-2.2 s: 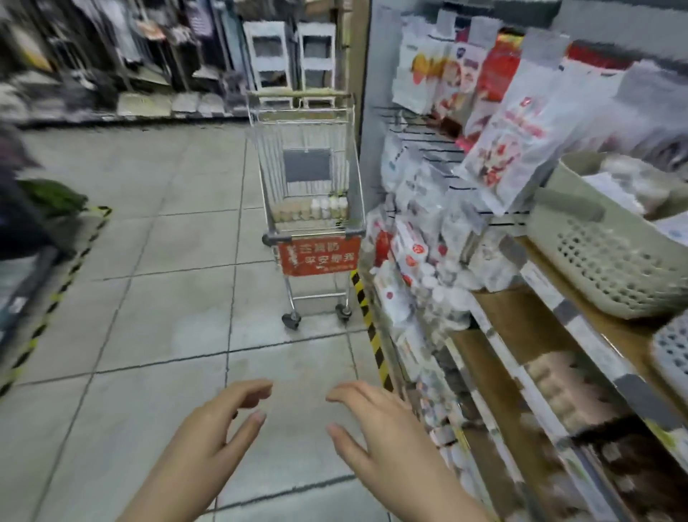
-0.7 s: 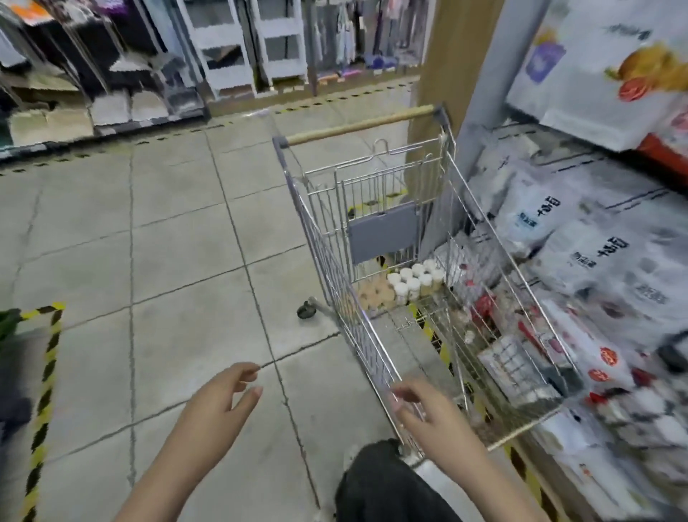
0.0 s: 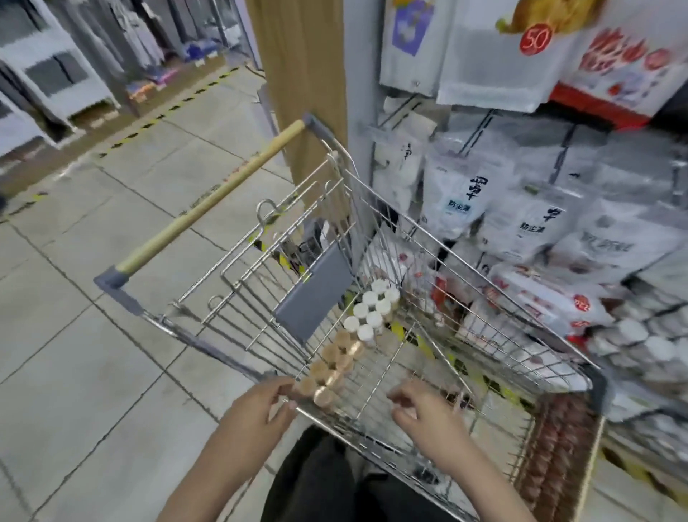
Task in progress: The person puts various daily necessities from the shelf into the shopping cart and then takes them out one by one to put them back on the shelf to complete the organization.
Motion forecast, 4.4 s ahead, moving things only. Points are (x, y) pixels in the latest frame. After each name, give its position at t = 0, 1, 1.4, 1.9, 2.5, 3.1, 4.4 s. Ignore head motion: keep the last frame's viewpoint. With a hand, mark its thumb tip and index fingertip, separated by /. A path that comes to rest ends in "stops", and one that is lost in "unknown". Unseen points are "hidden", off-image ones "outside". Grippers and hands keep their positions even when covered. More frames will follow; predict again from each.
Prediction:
white-lidded toothpick jar: (353, 326) (353, 326) (354, 327) (357, 332) (376, 293) (505, 388) outside
white-lidded toothpick jar: (367, 336) (367, 336) (366, 336) (379, 346) (422, 331) outside hidden
left hand: (298, 396)/(308, 384) (350, 324)/(349, 319) (356, 327)/(353, 316) (357, 330)/(354, 314) (375, 292)/(377, 272) (520, 385)/(539, 364) unknown
right hand: (389, 409)/(382, 397) (362, 339)/(378, 332) (358, 335)/(373, 329) (369, 344)/(384, 341) (412, 328)/(433, 323) outside unknown

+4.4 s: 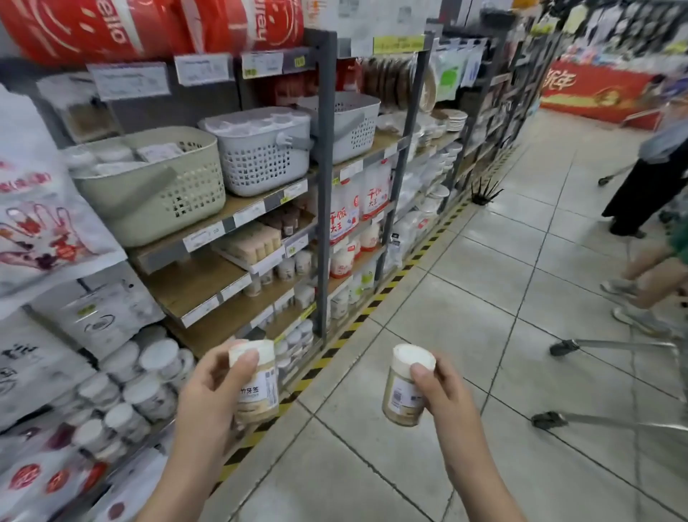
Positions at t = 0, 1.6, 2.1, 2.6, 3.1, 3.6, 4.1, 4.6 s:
white-lidded toothpick jar: (254, 381) (373, 100) (355, 77) (339, 103) (326, 125) (327, 135) (326, 135) (348, 105)
white-lidded toothpick jar: (407, 384) (406, 107) (375, 69) (345, 97) (319, 121) (326, 124) (327, 123) (347, 99)
left hand: (251, 358)/(254, 343) (375, 88)/(363, 94) (353, 64)/(343, 60) unknown
right hand: (413, 371)/(403, 358) (410, 99)/(398, 106) (375, 63)/(368, 63) unknown

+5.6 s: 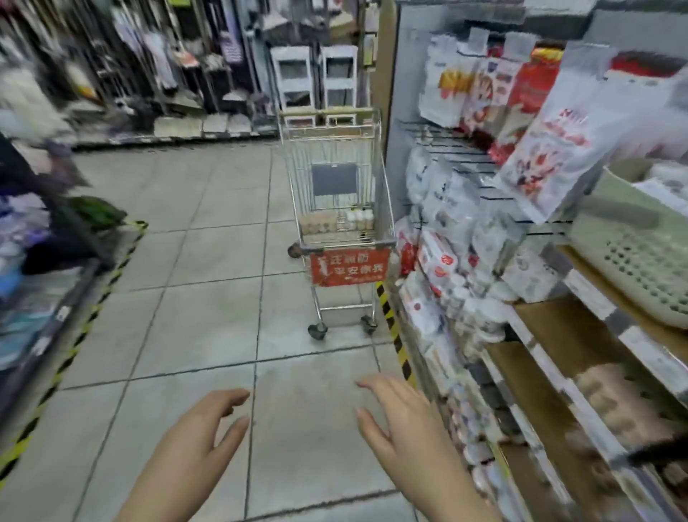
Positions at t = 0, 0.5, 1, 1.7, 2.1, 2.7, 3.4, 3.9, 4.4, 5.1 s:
white-lidded toothpick jar: hidden (349, 219) (349, 219) (349, 219) (349, 219) (349, 219) (349, 218) (340, 213) (349, 155) (267, 130)
white-lidded toothpick jar: (351, 221) (351, 221) (351, 221) (351, 221) (351, 221) (351, 221) (348, 221) (345, 216) (342, 164) (223, 128)
left hand: (248, 423)/(254, 398) (236, 259)/(239, 249) (194, 215)/(195, 212) (269, 144)/(274, 144) (285, 142)/(290, 140) (330, 188)/(332, 190) (338, 213)/(342, 212) (339, 206)/(349, 206) (343, 150)/(352, 138) (255, 110)/(271, 111)
right hand: (353, 400)/(344, 372) (323, 279)/(321, 271) (265, 199)/(263, 196) (302, 178)/(307, 177) (314, 170)/(317, 173) (332, 198)/(336, 202) (343, 219)/(355, 223) (341, 211)/(352, 218) (335, 161)/(344, 165) (226, 121)/(229, 126)

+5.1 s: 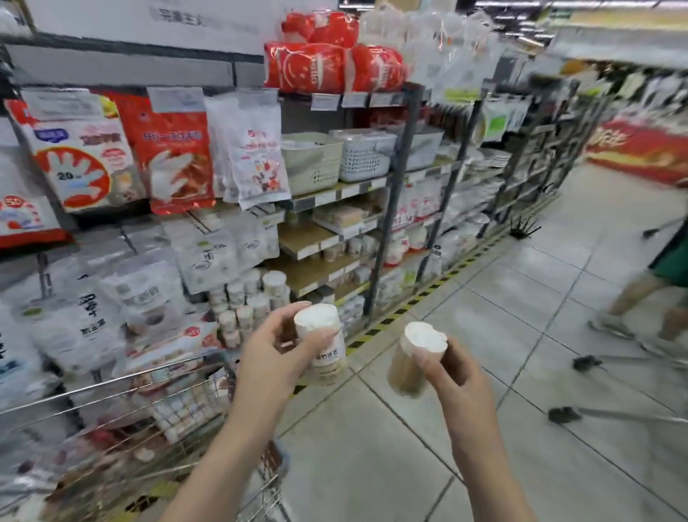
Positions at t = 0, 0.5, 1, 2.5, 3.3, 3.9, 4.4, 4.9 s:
white-lidded toothpick jar: (323, 342) (409, 279) (431, 204) (444, 123) (415, 124) (407, 135) (403, 149) (410, 144)
white-lidded toothpick jar: (416, 358) (496, 311) (486, 215) (464, 127) (429, 119) (413, 130) (400, 138) (396, 147)
left hand: (330, 335)/(318, 307) (415, 267)/(400, 252) (435, 194)/(426, 192) (448, 118)/(438, 117) (417, 119)/(409, 117) (410, 135)/(402, 130) (406, 149)/(399, 147) (403, 149)/(398, 152)
right hand: (406, 355)/(414, 335) (502, 304)/(488, 295) (488, 210)/(484, 209) (466, 123)/(458, 124) (423, 115)/(421, 111) unknown

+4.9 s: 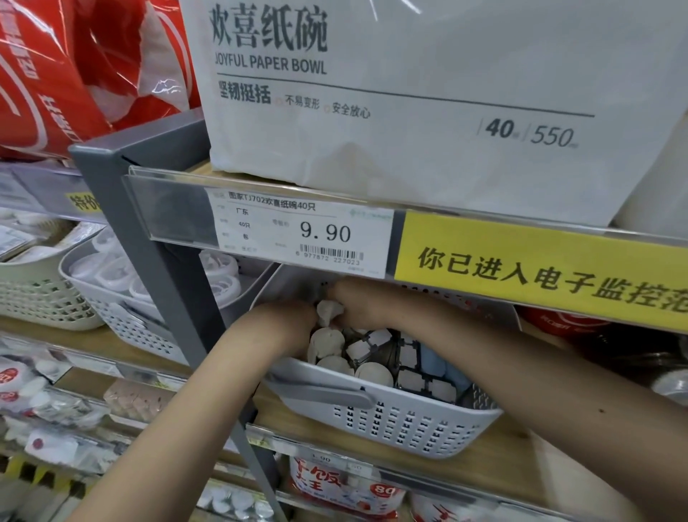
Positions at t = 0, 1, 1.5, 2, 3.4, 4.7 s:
white-lidded toothpick jar: (312, 342) (323, 353) hidden hidden hidden hidden
left hand: (309, 340)/(300, 335) (341, 342)/(339, 337) outside unknown
right hand: (335, 317)/(330, 309) (384, 339)/(367, 316) outside/(101, 495) outside outside outside

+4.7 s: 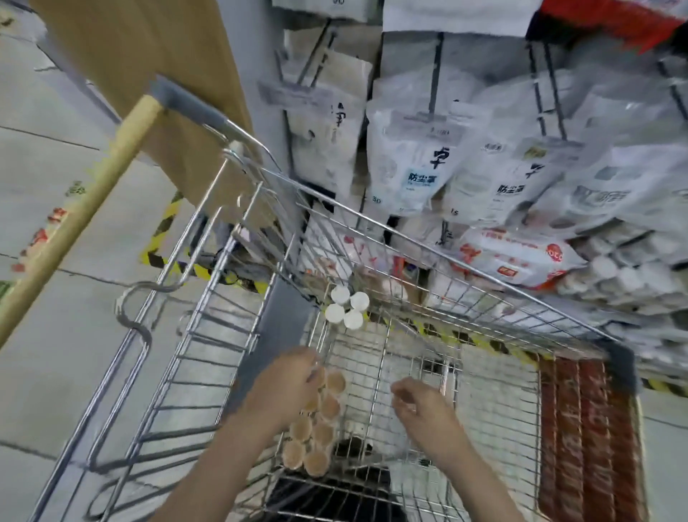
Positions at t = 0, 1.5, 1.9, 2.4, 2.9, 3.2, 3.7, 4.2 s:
white-lidded toothpick jar: (335, 314) (338, 333) (366, 338) (506, 429) outside hidden outside outside
white-lidded toothpick jar: (354, 321) (369, 336) (425, 355) outside hidden hidden hidden hidden
left hand: (314, 368)/(314, 365) (343, 337)/(335, 318) (370, 350)/(368, 323) (519, 436)/(562, 420) unknown
right hand: (392, 400)/(387, 388) (361, 344)/(373, 331) (415, 362)/(429, 341) outside unknown

